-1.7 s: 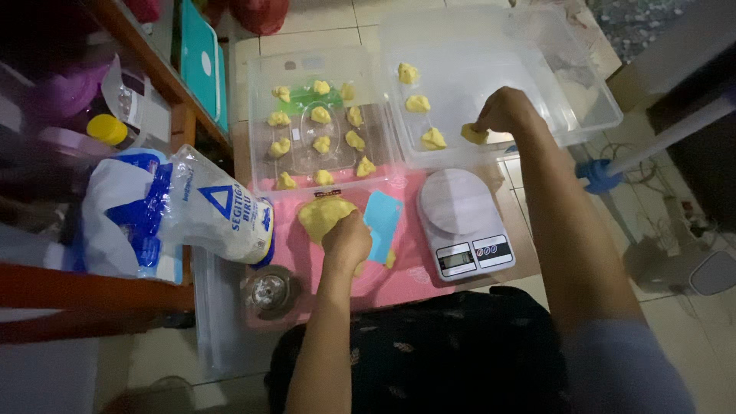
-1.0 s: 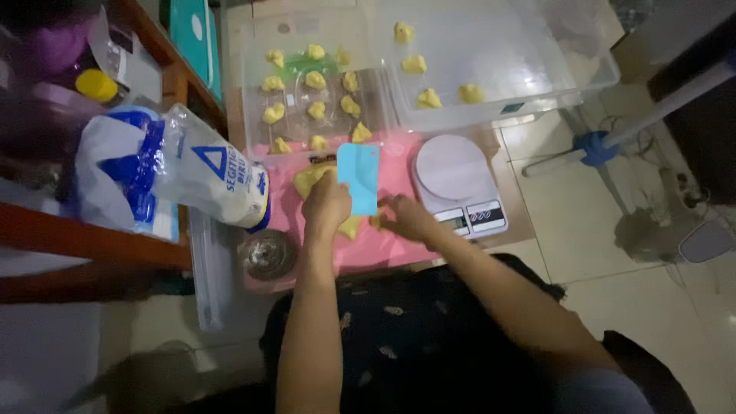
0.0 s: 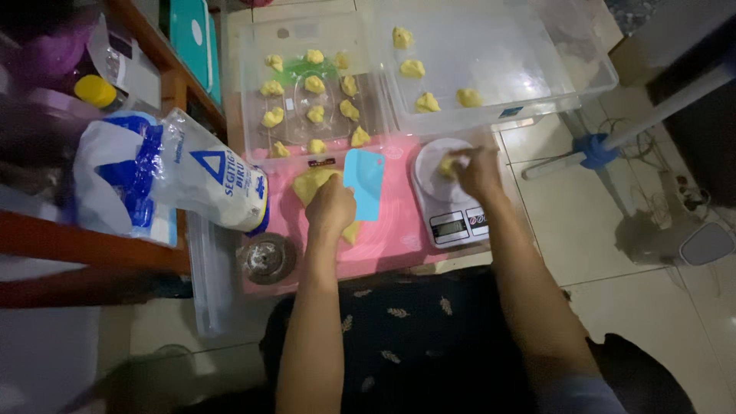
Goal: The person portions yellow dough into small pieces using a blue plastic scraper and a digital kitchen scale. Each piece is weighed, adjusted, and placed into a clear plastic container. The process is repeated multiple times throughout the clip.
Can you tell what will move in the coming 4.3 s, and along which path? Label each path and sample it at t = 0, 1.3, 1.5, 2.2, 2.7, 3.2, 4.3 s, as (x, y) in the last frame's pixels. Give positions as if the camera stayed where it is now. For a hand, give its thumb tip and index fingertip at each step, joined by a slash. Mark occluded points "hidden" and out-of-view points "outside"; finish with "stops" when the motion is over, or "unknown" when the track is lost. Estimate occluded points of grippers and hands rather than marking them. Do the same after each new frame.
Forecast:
blue plastic scraper: (363, 184) (358, 181) (361, 184) (390, 202) (385, 190) (378, 175) (366, 160)
tapered yellow dough piece: (447, 168) (394, 203) (454, 177) stops
left hand: (348, 188)/(342, 189) (344, 186)/(339, 188) (350, 189)/(342, 191) (371, 218)/(367, 220) (367, 220)/(368, 222) (376, 177)/(364, 194) (352, 160)/(347, 172)
right hand: (455, 164)/(449, 156) (396, 205)/(396, 193) (391, 204)/(384, 202) (403, 210)/(392, 195) (388, 210)/(384, 201) (383, 166)/(388, 158) (454, 169)/(460, 162)

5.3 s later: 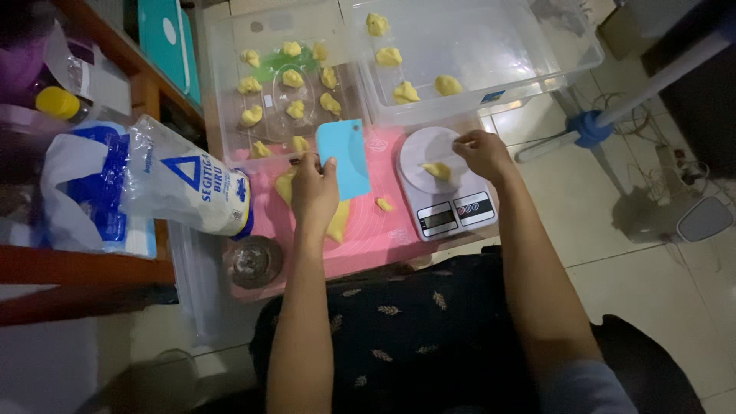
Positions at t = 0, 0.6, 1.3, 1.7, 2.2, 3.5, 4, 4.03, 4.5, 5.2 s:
blue plastic scraper: (343, 159) (395, 189) (382, 191) (384, 174) (368, 165) (361, 220) (337, 218) (337, 219) (343, 204) (338, 198)
left hand: (331, 158)/(325, 170) (349, 186)/(346, 188) (347, 190)/(346, 192) (355, 185)/(351, 190) (352, 179)/(350, 176) (356, 181)/(353, 194) (333, 225)/(327, 195) (331, 221)/(326, 195) (331, 208)/(332, 188) (325, 199)/(330, 187)
right hand: (452, 147)/(454, 142) (394, 185)/(401, 180) (382, 193)/(389, 182) (381, 170)/(383, 171) (375, 175)/(382, 139) (366, 186)/(366, 189) (381, 186)/(378, 177) (394, 182)/(392, 171) (443, 173)/(446, 165) (458, 147)/(457, 146)

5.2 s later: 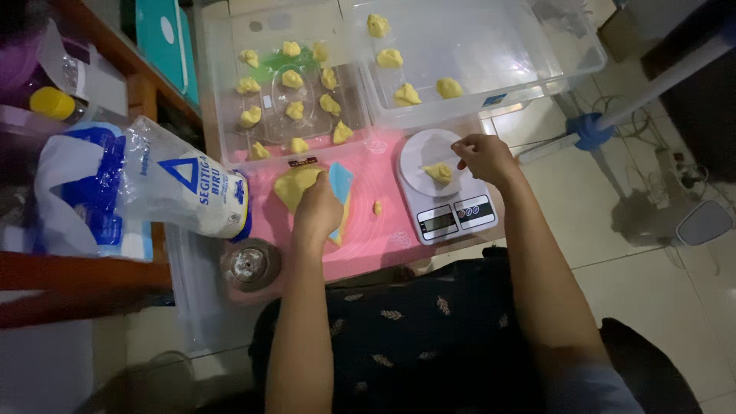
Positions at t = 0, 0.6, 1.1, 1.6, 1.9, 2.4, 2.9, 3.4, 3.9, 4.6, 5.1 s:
blue plastic scraper: (339, 198) (340, 197) (344, 193) (345, 183) (340, 182) (324, 171) (292, 168) (276, 181) (283, 190) (293, 204) (306, 207)
tapered yellow dough piece: (438, 173) (438, 173) (439, 104) (439, 29) (436, 48) stops
left hand: (326, 200)/(330, 187) (326, 200)/(332, 184) (330, 201)/(335, 186) (335, 196)/(335, 177) (325, 199)/(328, 171) (316, 179)/(311, 161) (291, 189)/(284, 187) (288, 198)/(285, 195) (286, 197)/(284, 192) (302, 222)/(296, 223) (295, 229)/(289, 230)
right hand: (460, 148)/(458, 146) (457, 149)/(457, 147) (432, 174)/(431, 166) (449, 38)/(435, 26) (441, 53)/(447, 25) (397, 71)/(385, 65) (293, 163)/(294, 145) (285, 181)/(277, 167) (277, 180)/(274, 177) (306, 208)/(306, 195) (297, 226)/(296, 212)

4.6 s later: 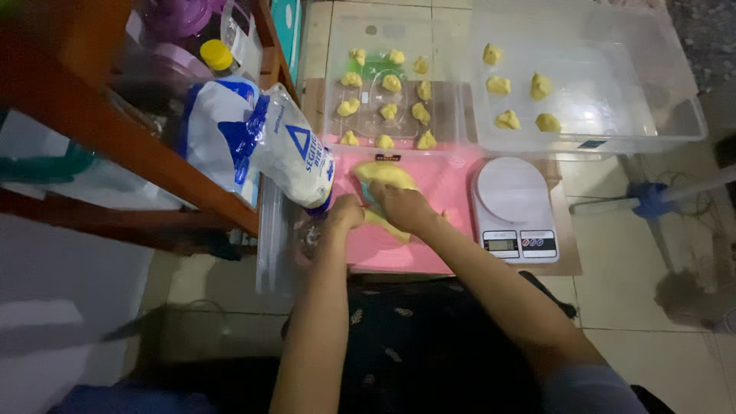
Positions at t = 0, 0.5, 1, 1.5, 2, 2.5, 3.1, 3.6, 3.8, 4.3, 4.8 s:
blue plastic scraper: (368, 192) (378, 198) (389, 205) (441, 198) (501, 190) (464, 202) (460, 205) (453, 193) (450, 188) (441, 173) (437, 182)
long yellow dough strip: (386, 224) (383, 225) (378, 226) (373, 223) (470, 188) (429, 224) (430, 220) (419, 237) (415, 244) (441, 234) (441, 234)
left hand: (362, 212)/(355, 212) (360, 216)/(352, 216) (373, 217)/(369, 216) (372, 212)/(378, 207) (449, 185)/(458, 171) (428, 232)/(425, 209) (439, 222)/(427, 211) (418, 224)/(414, 219) (415, 216)/(409, 214) (436, 176)/(423, 184) (431, 183)/(419, 191)
right hand: (380, 199)/(381, 187) (365, 213)/(367, 200) (391, 202)/(392, 196) (379, 232)/(376, 216) (505, 171)/(509, 175) (464, 192)/(471, 184) (463, 194)/(464, 180) (433, 210)/(431, 203) (426, 214)/(426, 200) (466, 178)/(455, 179) (506, 184)/(502, 177)

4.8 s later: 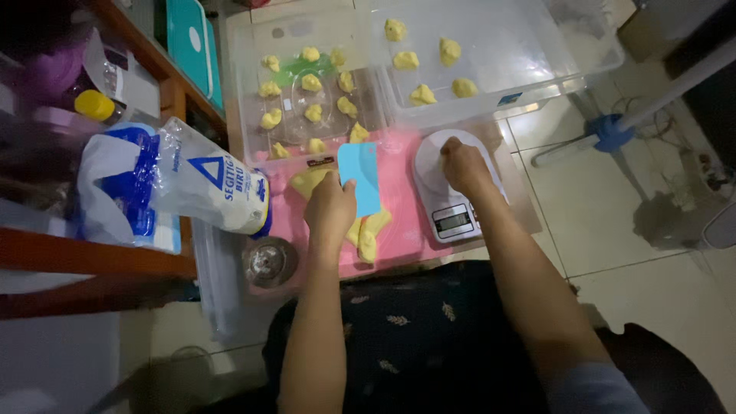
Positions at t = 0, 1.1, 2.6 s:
blue plastic scraper: (359, 178) (347, 173) (415, 190)
left hand: (351, 181)/(345, 191) (337, 173)/(332, 184) (373, 228)/(377, 225)
right hand: (448, 157)/(443, 151) (370, 228)/(377, 216) (416, 184)/(414, 172)

